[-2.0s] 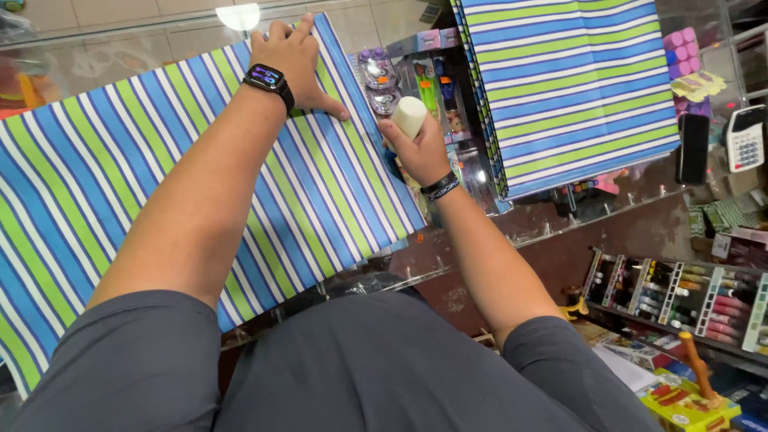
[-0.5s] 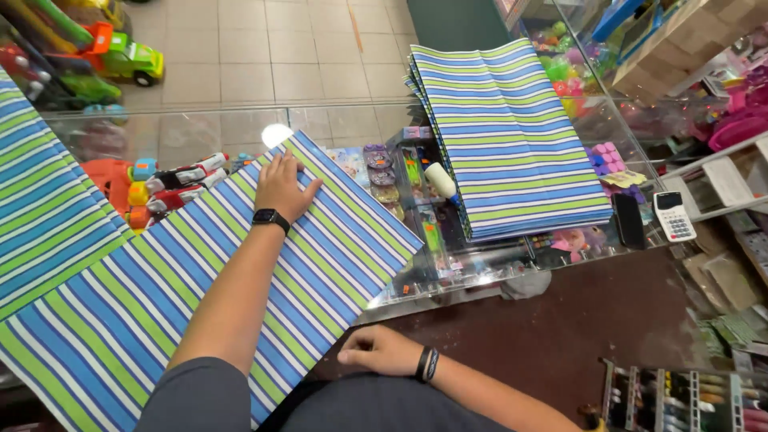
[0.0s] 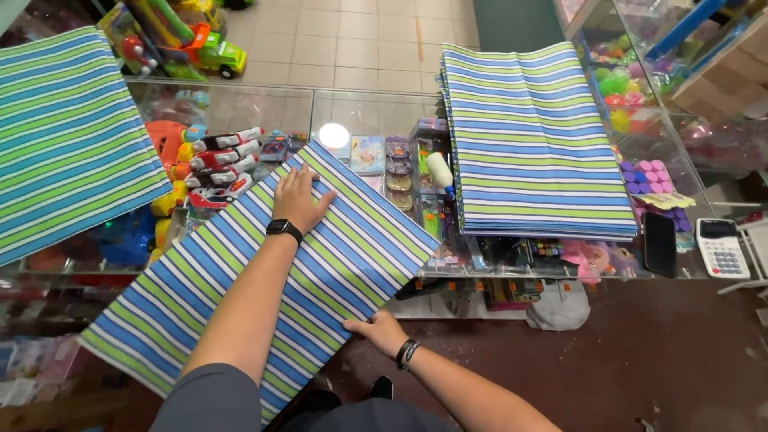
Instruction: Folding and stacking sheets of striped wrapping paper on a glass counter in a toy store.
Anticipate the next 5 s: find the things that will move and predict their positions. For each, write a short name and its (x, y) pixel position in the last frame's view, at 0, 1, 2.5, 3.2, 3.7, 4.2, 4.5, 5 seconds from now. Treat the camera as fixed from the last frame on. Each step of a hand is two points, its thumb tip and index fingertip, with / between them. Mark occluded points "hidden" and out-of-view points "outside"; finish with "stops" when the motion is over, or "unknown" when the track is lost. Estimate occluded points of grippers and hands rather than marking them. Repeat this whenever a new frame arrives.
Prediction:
blue, green and white striped wrapping paper sheet: (258, 294) (333, 263) (300, 234) (282, 228) (293, 227) stops
left hand: (335, 191)/(315, 179) (260, 246)/(236, 223) (219, 205)/(229, 194) (209, 203)/(214, 200) (212, 206)/(212, 209) (215, 205)/(215, 207) (210, 208)/(211, 209) (213, 214)/(216, 214)
right hand: (351, 329)/(357, 325) (407, 270)/(409, 274) (388, 222)/(407, 189) (283, 205)/(293, 170) (359, 202)/(386, 171) (347, 206)/(336, 169) (316, 212)/(292, 185) (275, 232)/(294, 194)

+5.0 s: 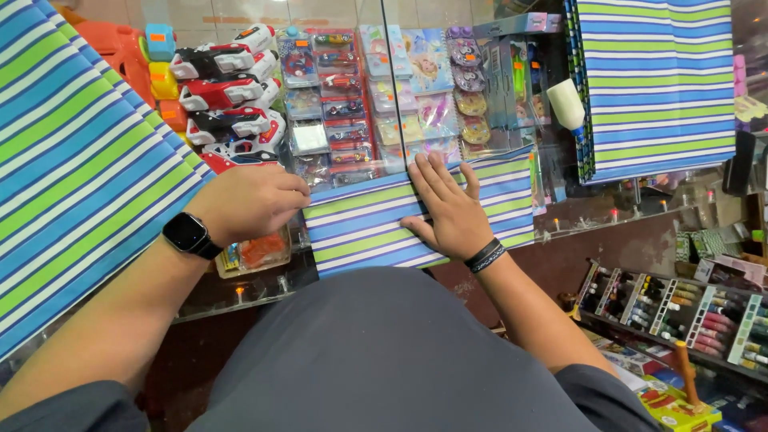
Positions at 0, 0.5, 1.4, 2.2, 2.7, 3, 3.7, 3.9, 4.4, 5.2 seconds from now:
left hand: (300, 206)/(301, 205) (305, 209)/(312, 206) (308, 207)/(310, 208) (410, 195)/(420, 174) (412, 194)/(429, 172) (416, 198)/(430, 171) (422, 200)/(432, 170) (423, 202)/(434, 172) stops
right hand: (397, 222)/(408, 166) (397, 225)/(408, 163) (437, 209)/(465, 154) (498, 161)/(540, 130) (520, 149)/(535, 135) (502, 179)/(505, 139) (449, 198)/(469, 158) (454, 192)/(478, 153) (457, 187)/(486, 149) (507, 163)/(542, 141)

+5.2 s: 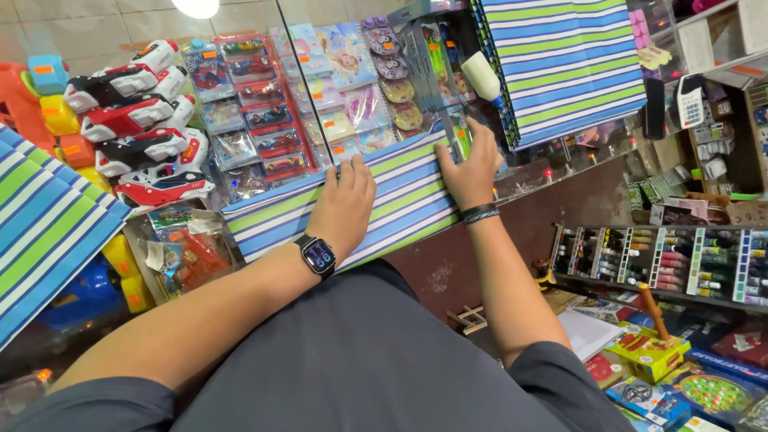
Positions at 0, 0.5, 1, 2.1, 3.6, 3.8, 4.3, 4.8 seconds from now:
left hand: (365, 200)/(367, 171) (363, 199)/(366, 171) (362, 199)/(365, 172) (364, 199)/(368, 172) (368, 195)/(373, 169) (372, 188)/(376, 163) (396, 180)/(405, 151) (398, 180)/(408, 147)
right hand: (438, 146)/(467, 119) (443, 136)/(442, 124) (458, 121)/(450, 103) (448, 131)/(441, 115) (426, 179)/(449, 116) (415, 191)/(426, 143) (413, 192)/(425, 135) (415, 192)/(426, 135)

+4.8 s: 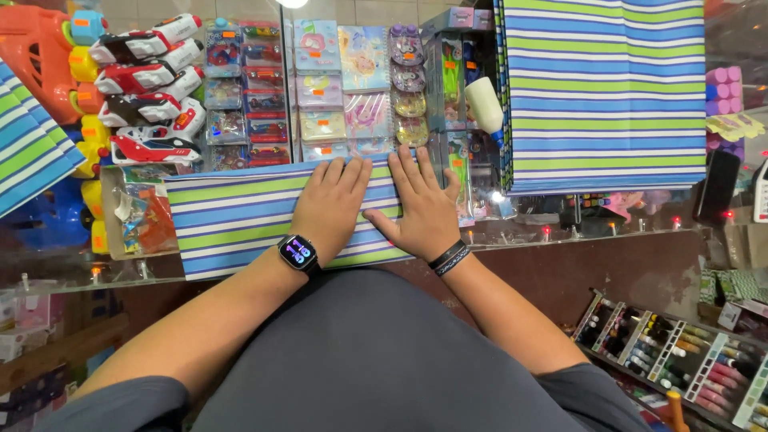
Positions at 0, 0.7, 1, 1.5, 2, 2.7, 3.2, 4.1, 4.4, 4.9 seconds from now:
blue, green and white striped wrapping paper sheet: (306, 220) (304, 215) (316, 217) (312, 220) (304, 219) (295, 223) (287, 219) (290, 218) stops
left hand: (354, 195)/(371, 163) (331, 192)/(344, 165) (262, 186)/(263, 179) (235, 190)/(230, 181) (171, 202)/(169, 186) (209, 194)/(201, 179) (245, 214)/(244, 181) (232, 216)/(185, 170) (232, 217)/(183, 170) (241, 211)/(226, 167)
right hand: (365, 213)/(390, 155) (399, 193)/(417, 142) (401, 192)/(419, 141) (321, 210)/(324, 157) (315, 210)/(323, 154) (321, 212)/(324, 164) (284, 215)/(268, 168) (273, 218)/(270, 164) stops

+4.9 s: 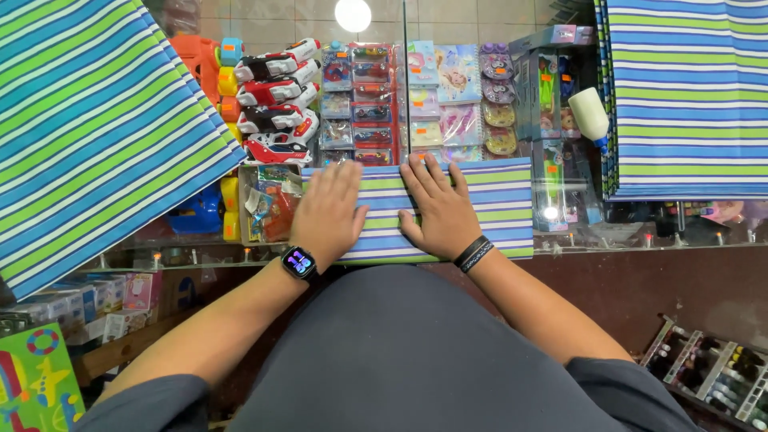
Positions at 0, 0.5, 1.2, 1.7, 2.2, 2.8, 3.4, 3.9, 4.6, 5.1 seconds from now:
blue, green and white striped wrapping paper sheet: (415, 212) (403, 214) (422, 226) (422, 165) outside (405, 35) (391, 76) (385, 91) (381, 103) (416, 115)
left hand: (371, 206)/(360, 167) (352, 205)/(317, 166) (330, 198)/(321, 194) outside unknown
right hand: (399, 212)/(400, 166) (449, 200)/(477, 150) (505, 194)/(504, 184) (601, 19)/(598, 12) outside (523, 202)/(511, 187) (407, 228)/(413, 191) (471, 216)/(503, 187) (509, 258)/(520, 255) (504, 245)/(548, 236)

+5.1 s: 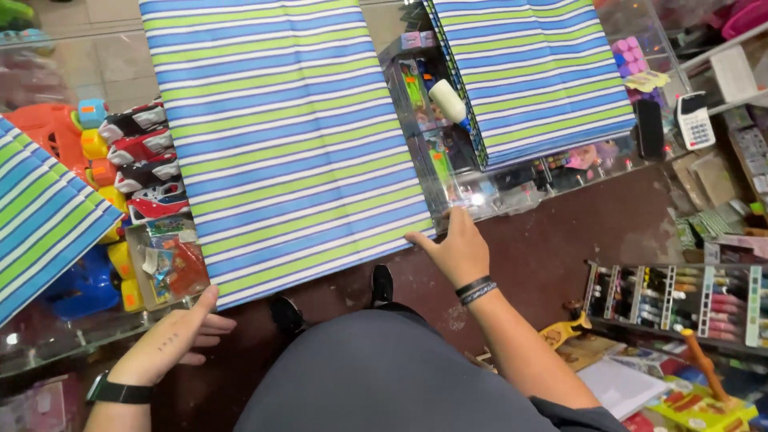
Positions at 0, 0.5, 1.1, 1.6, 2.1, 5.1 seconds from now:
blue, green and white striped wrapping paper sheet: (288, 138) (320, 167) (359, 154) (529, 42) (540, 48) hidden
left hand: (214, 284)/(234, 323) (284, 327)/(286, 318) (390, 317)/(378, 294) (483, 172)/(460, 148) (506, 146)/(480, 122) outside
right hand: (406, 236)/(444, 218) (453, 244)/(467, 258) (527, 154)/(533, 169) (649, 82)/(646, 87) (623, 118)/(627, 125) (165, 270)/(147, 264)

